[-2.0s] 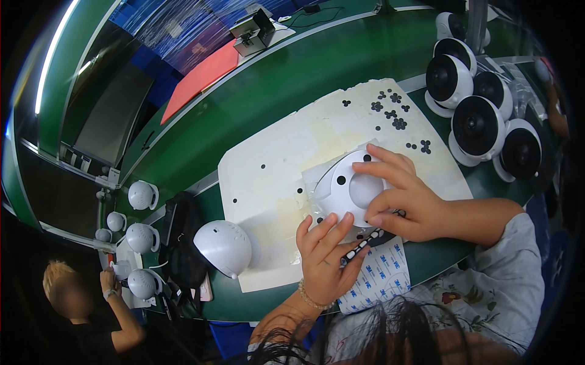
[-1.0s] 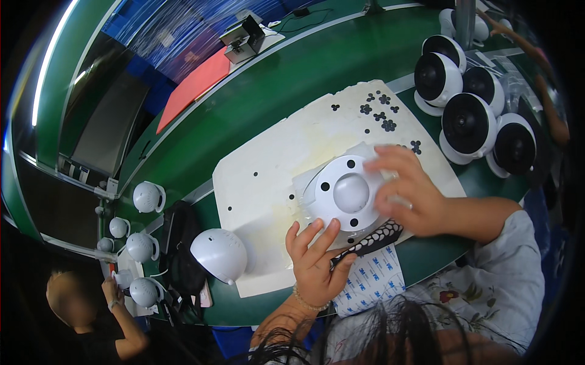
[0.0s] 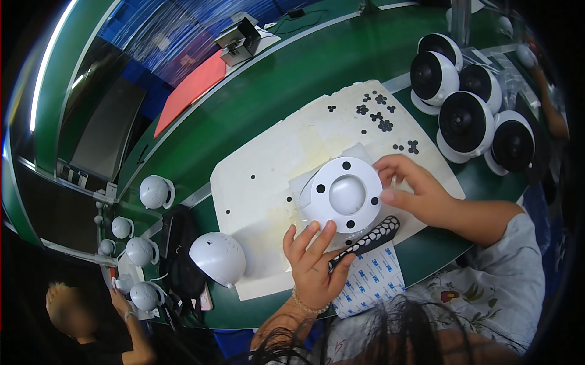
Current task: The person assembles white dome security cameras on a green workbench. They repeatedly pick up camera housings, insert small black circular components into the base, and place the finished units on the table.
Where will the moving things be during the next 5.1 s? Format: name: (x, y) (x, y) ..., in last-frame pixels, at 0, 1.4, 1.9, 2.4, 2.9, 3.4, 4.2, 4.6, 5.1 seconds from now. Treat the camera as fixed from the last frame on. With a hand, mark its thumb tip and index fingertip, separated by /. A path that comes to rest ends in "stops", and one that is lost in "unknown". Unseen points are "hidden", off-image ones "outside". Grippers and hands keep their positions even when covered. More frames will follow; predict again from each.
white dome camera: (345, 193) (386, 44) stops
white dome camera: (156, 192) (156, 192) (168, 174) (255, 174) (331, 198) (331, 198) (331, 198) (331, 198) (339, 200)
strip of black adhesive pads: (367, 240) hidden hidden (384, 249) (356, 253) (341, 252) (337, 241) (334, 254) (363, 244)
left hand: (352, 255)/(342, 249) (377, 266)/(392, 250) (384, 260)/(385, 234) (368, 274)/(387, 250) (345, 268)/(347, 249) (335, 264)/(324, 254) (331, 257)/(321, 252) (337, 256)/(329, 252) (347, 262)/(347, 251)
right hand: (382, 195)/(374, 177) (243, 197)/(238, 194) (198, 191)/(191, 177) (280, 119)/(286, 121) (369, 197)/(360, 158) (369, 249)/(358, 233) (387, 224)/(376, 225) (370, 273)/(352, 279) (355, 163)/(336, 108)

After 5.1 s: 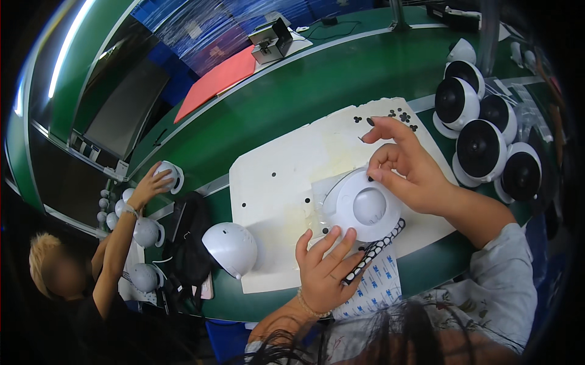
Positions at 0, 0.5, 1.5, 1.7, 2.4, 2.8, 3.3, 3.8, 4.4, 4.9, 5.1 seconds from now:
white dome camera: (363, 203) (362, 200) (346, 208) (348, 209) (353, 205) (353, 205) (357, 203) (361, 201) (367, 199) stops
right hand: (381, 172)/(372, 120) (382, 176)/(372, 129) (360, 193)/(338, 163) (360, 194)/(337, 165) (383, 233)/(383, 229) (382, 233)/(382, 228) (384, 257)/(379, 233) (396, 239)/(396, 237) (401, 208)/(400, 204) (406, 212)/(406, 204) (406, 203)/(404, 182)

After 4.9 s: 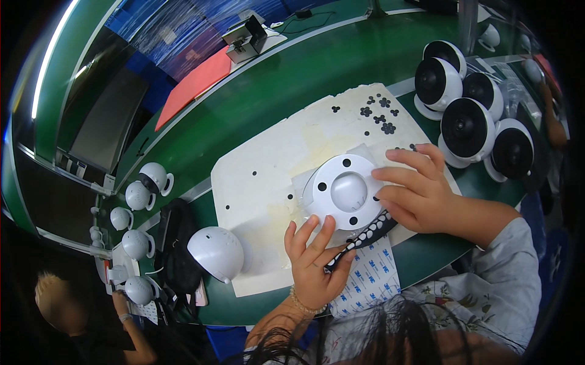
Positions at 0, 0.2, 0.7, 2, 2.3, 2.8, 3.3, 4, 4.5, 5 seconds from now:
white dome camera: (345, 191) (345, 192) (305, 114) (308, 61) (312, 58) (326, 59) stops
white dome camera: (139, 195) (139, 195) (139, 195) (139, 195) (139, 195) (139, 195) (139, 195) (139, 195) (162, 165) (166, 190)
strip of black adhesive pads: (365, 238) (366, 237) (370, 242) (370, 242) (370, 240) (370, 238) (381, 258) hidden hidden (374, 256)
left hand: (348, 252)/(341, 249) (348, 251)/(341, 249) (358, 257)/(356, 248) (363, 254)/(359, 245) (360, 249)/(359, 240) (360, 249)/(362, 231) (365, 263)/(385, 251) (369, 278)/(384, 252) (371, 277)/(383, 253) (360, 263)/(376, 246)
right hand: (391, 202)/(391, 194) (391, 193)/(386, 171) (348, 95)/(346, 100) (333, 81)/(328, 79) (329, 83)/(331, 82) (331, 91)/(339, 86) (294, 120)/(296, 119) (197, 194)/(196, 171) (201, 180)/(203, 158) (206, 142)/(213, 136)

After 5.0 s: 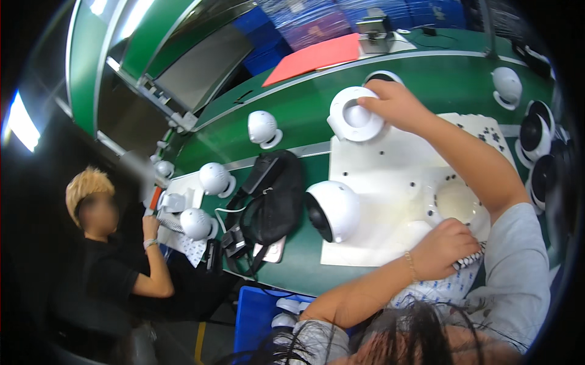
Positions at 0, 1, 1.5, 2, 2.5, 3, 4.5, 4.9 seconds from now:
white dome camera: (356, 115) (478, 183) (478, 183) (478, 183) (478, 183) (481, 185) (488, 177) (488, 180)
strip of black adhesive pads: (469, 258) (461, 228) (458, 233) (456, 238) (472, 233) (468, 241) (469, 244) (465, 247)
left hand: (454, 263)/(474, 248) (450, 234)/(446, 223) (446, 238)/(436, 240) (451, 245)/(441, 246) (453, 255)/(451, 243) (447, 257)/(452, 244) (450, 259)/(460, 246) (451, 255)/(461, 242)
right hand: (363, 102)/(366, 101) (482, 239)/(478, 211) (486, 235)/(487, 229) (483, 246)/(481, 236) (480, 265)/(468, 248) (496, 170)/(492, 124) (490, 204)/(490, 187) (482, 221)/(480, 218)

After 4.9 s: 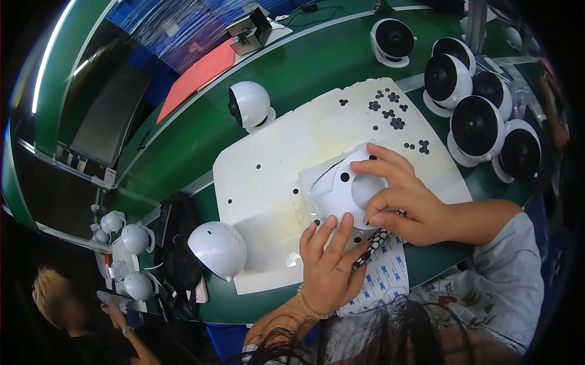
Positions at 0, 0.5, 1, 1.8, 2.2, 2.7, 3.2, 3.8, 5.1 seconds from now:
white dome camera: (352, 190) (354, 192) (357, 190) (363, 188) (378, 200) (367, 43) (378, 33) stops
white dome camera: (251, 106) (251, 106) (251, 106) (251, 106) (251, 106) (251, 106) (330, 57) (324, 133) (357, 184)
strip of black adhesive pads: (373, 245) (373, 242) (377, 238) (379, 234) (382, 238) (382, 237) (385, 236) (383, 236) (351, 253)
left hand: (358, 258)/(363, 244) (358, 258)/(363, 243) (356, 257)/(363, 243) (355, 255)/(362, 242) (357, 260)/(363, 246) (360, 261)/(368, 246) (372, 255)/(372, 230) (363, 252)/(366, 237) (359, 257)/(355, 255)
right hand: (376, 222)/(375, 218) (388, 227)/(380, 212) (397, 216)/(395, 210) (407, 206)/(401, 192) (399, 133)/(388, 136) (376, 78)/(374, 74) (344, 93)/(345, 82) (361, 103)/(352, 107) (377, 258)/(367, 259)

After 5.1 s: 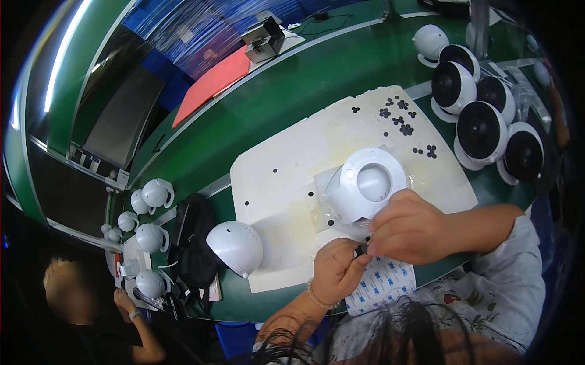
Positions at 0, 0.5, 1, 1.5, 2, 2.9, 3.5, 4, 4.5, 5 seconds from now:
strip of black adhesive pads: (361, 250) (375, 253) (393, 232) (393, 234) (392, 233) (390, 239) (388, 241) (387, 241) (383, 240) (382, 246)
left hand: (369, 254)/(365, 253) (373, 260)/(372, 247) (370, 253)/(371, 237) (372, 258)/(370, 245) (372, 256)/(370, 243) (384, 265)/(370, 244) (384, 261)/(360, 251) (383, 258)/(356, 254) (383, 255)/(355, 250) (379, 251)/(368, 242)
right hand: (386, 254)/(376, 254) (382, 256)/(361, 238) (388, 182)/(378, 133) (388, 160)/(374, 110) (391, 167)/(369, 146) (369, 188)/(351, 169) (388, 216)/(388, 211) (391, 219)/(388, 212) (392, 226)/(387, 213) (390, 253)/(376, 234)

